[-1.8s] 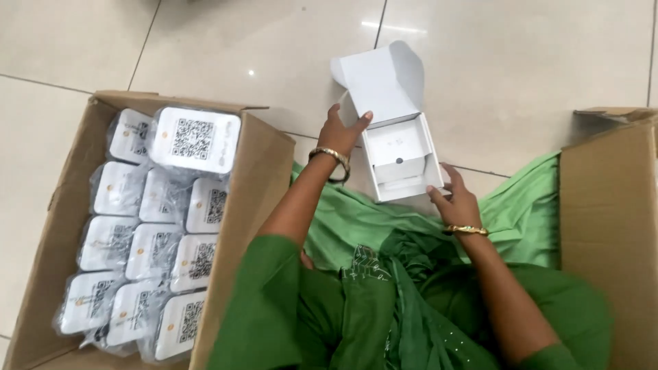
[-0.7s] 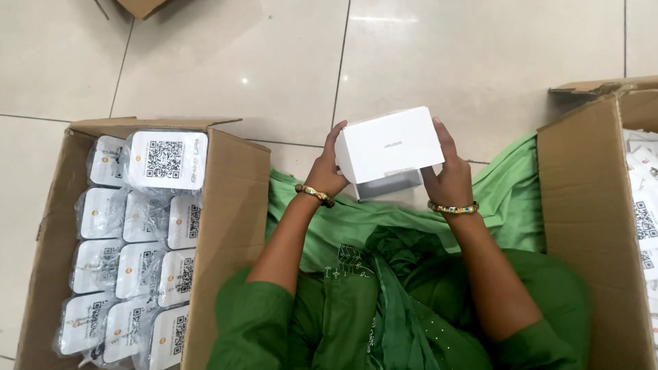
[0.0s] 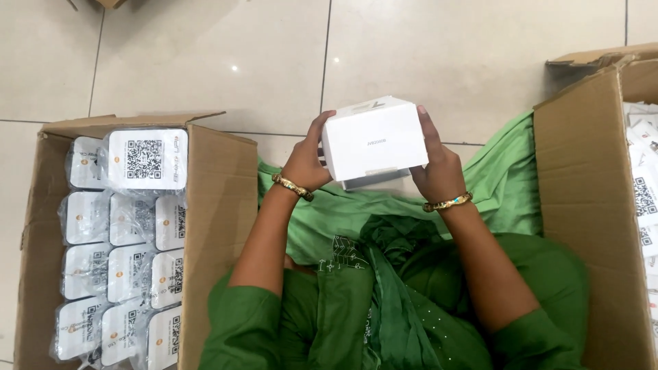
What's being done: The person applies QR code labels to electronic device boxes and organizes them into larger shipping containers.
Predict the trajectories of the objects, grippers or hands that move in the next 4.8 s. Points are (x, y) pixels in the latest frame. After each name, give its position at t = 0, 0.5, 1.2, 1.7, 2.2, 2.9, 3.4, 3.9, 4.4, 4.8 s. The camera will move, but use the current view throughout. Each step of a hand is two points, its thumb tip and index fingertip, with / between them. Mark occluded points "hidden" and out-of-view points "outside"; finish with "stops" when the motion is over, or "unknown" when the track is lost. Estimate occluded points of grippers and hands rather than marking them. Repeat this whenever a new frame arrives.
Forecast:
white JioVoiceBox product box: (374, 146) (365, 160) (372, 152) (374, 138) (389, 129) hidden hidden hidden hidden hidden
white JioVoiceBox product box: hidden hidden hidden hidden hidden hidden hidden hidden (388, 137) (408, 127)
left hand: (347, 165)/(332, 112) (336, 188)/(321, 154) (364, 197)/(347, 160) (363, 191)/(338, 131) (357, 169)/(362, 128) (410, 198)/(417, 168) (404, 198)/(410, 175) (396, 195)/(399, 171) (389, 191)/(365, 179) (373, 154)/(342, 133)
right hand: (412, 156)/(425, 109) (400, 174)/(408, 152) (398, 194)/(409, 155) (398, 185)/(410, 122) (392, 173)/(419, 135) unknown

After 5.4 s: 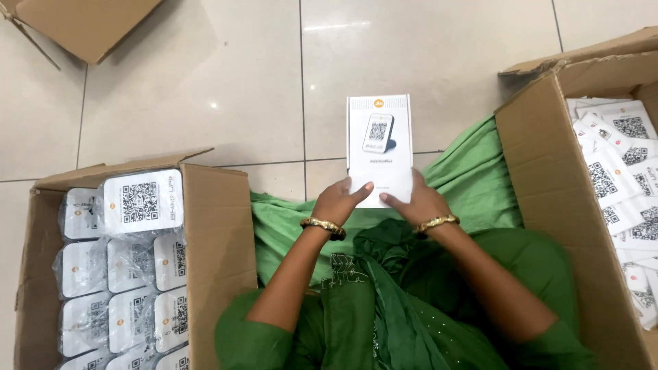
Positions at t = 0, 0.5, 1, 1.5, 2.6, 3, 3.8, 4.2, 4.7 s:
white JioVoiceBox product box: (379, 150) (377, 154) (379, 152) (368, 154) (374, 156) (366, 166) (325, 170) stops
white QR code card: hidden (374, 166) (373, 174) (374, 173) (599, 204) stops
plastic-wrapped QR speaker device: hidden hidden hidden (347, 156) (371, 177) (368, 184) (190, 237) (136, 256) (131, 257)
left hand: (369, 183)/(354, 176) (347, 180)/(313, 128) (366, 194)/(339, 151) (390, 178)/(352, 148) (359, 218)/(331, 179) (358, 223)/(326, 181) (168, 262)/(156, 246) (120, 274)/(123, 268) (144, 267)/(132, 285)
right hand: (382, 194)/(413, 172) (431, 183)/(446, 142) (386, 173)/(413, 130) (393, 176)/(406, 164) (392, 160)/(401, 144) (360, 161)/(388, 149) (210, 186)/(207, 155) (277, 202)/(277, 189) (319, 213)/(319, 202)

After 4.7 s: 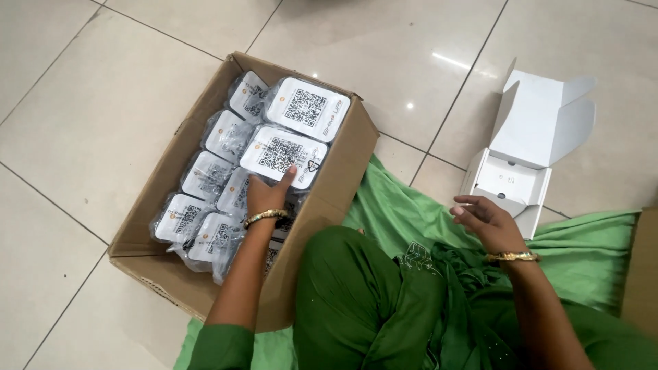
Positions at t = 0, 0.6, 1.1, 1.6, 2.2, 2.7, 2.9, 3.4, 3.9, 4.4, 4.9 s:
white JioVoiceBox product box: (514, 173) (514, 173) (539, 182) (540, 183) (552, 201) (522, 214) (508, 207) (496, 207) (500, 203) (497, 198) (507, 169)
plastic-wrapped QR speaker device: (283, 156) (283, 165) (278, 174) stops
left hand: (293, 169)/(268, 178) (300, 181)/(253, 165) (496, 124)/(461, 127) (465, 191)/(463, 138) (466, 214)/(475, 159) (435, 204)/(478, 173) (419, 197)/(463, 175) (439, 242)/(430, 237) (447, 239)/(432, 220) (442, 238)/(427, 206) (433, 200)/(448, 168)
right hand: (457, 211)/(456, 202) (498, 231)/(506, 219) (520, 235)/(540, 211) (515, 227)/(557, 203) (534, 227)/(587, 190) (534, 262)/(522, 213) (541, 270)/(511, 219) (483, 260)/(489, 242) (485, 258)/(489, 238) (484, 258)/(489, 229) (495, 221)/(504, 192)

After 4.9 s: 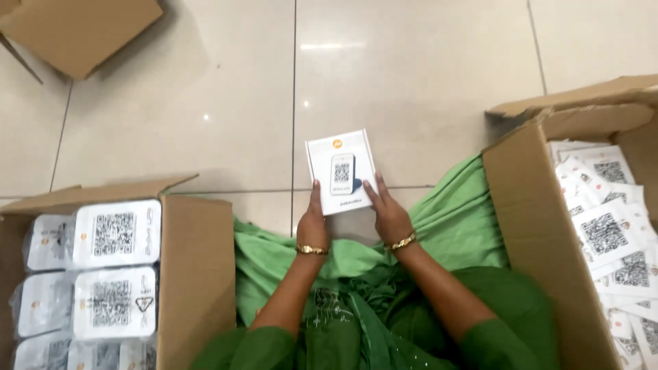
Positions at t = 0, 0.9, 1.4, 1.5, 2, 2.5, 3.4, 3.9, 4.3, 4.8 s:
white JioVoiceBox product box: (342, 172) (599, 164) hidden hidden hidden hidden hidden hidden hidden hidden
white JioVoiceBox product box: hidden hidden hidden hidden hidden hidden hidden hidden (310, 53) (313, 179)
left hand: (319, 214)/(314, 180) (364, 220)/(352, 196) (372, 230)/(368, 211) (373, 232)/(369, 212) (370, 237)/(365, 214) (359, 242)/(349, 218) (349, 256)/(337, 230) (356, 248)/(345, 221) (331, 216)/(303, 196) (319, 197)/(281, 199)
right hand: (376, 207)/(366, 181) (635, 227)/(604, 197) unknown

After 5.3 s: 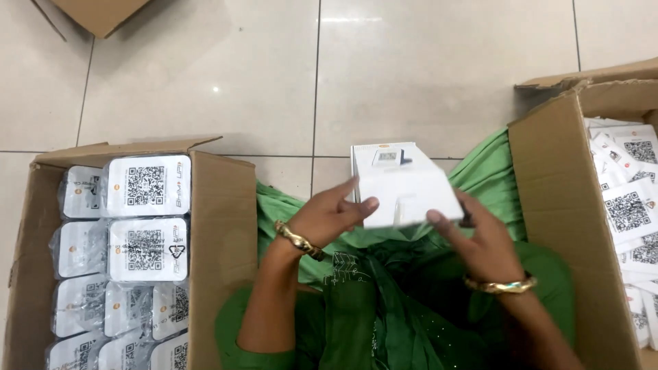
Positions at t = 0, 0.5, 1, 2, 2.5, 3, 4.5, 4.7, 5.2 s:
white JioVoiceBox product box: (399, 187) (386, 163) (391, 158) (389, 164) (389, 164) (405, 160) (389, 172) (374, 164) (291, 227)
white QR code card: hidden (379, 107) (382, 124) (413, 147) (637, 219) (634, 224) stops
plastic-wrapped QR speaker device: hidden (392, 187) (392, 187) (392, 187) (392, 187) (405, 179) (387, 193) (388, 201) (186, 266)
left hand: (377, 205)/(355, 178) (377, 194)/(355, 153) (377, 198)/(359, 154) (399, 164)/(394, 150) (594, 221)/(616, 183) (397, 221)/(377, 173) (383, 237)/(352, 174) (395, 211)/(337, 150) (158, 257)/(135, 247)
right hand: (430, 218)/(444, 190) (398, 182)/(416, 164) (369, 157)/(379, 135) (408, 195)/(422, 166) (641, 236)/outside (429, 180)/(436, 157) (387, 166)/(400, 162) (395, 169)/(402, 164) (224, 258)/(211, 200)

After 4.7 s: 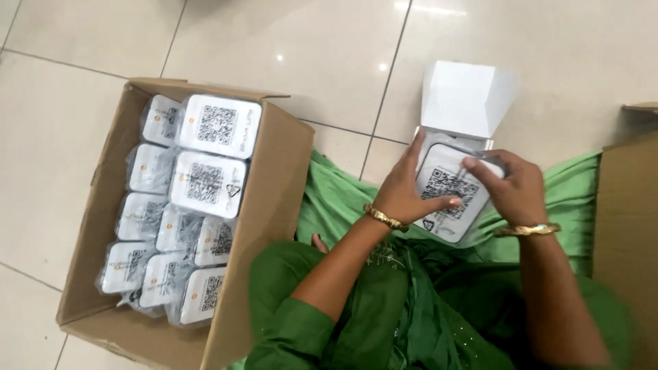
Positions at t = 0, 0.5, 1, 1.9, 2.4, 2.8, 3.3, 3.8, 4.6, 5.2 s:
white JioVoiceBox product box: (454, 149) (367, 186) (367, 186) (367, 186) (464, 144) (469, 152) (478, 171) (466, 181) (444, 167) (453, 139)
plastic-wrapped QR speaker device: (453, 193) (248, 203) (209, 218) (216, 225) (212, 244) stops
left hand: (457, 206)/(413, 130) (228, 188)/(208, 175) (192, 223)/(167, 238) (231, 221)/(204, 200) (432, 109)/(402, 102) (426, 108)/(404, 94) (417, 188)/(417, 128) (407, 174)/(426, 130) (409, 210)/(402, 194) (394, 180)/(410, 137)
right hand: (468, 163)/(477, 160) (285, 204)/(284, 148) (238, 199)/(231, 185) (277, 232)/(263, 207) (472, 189)/(489, 163) (469, 192)/(487, 164) (478, 181)/(514, 133) (487, 217)/(475, 166) (447, 221)/(456, 192) (449, 192)/(465, 149)

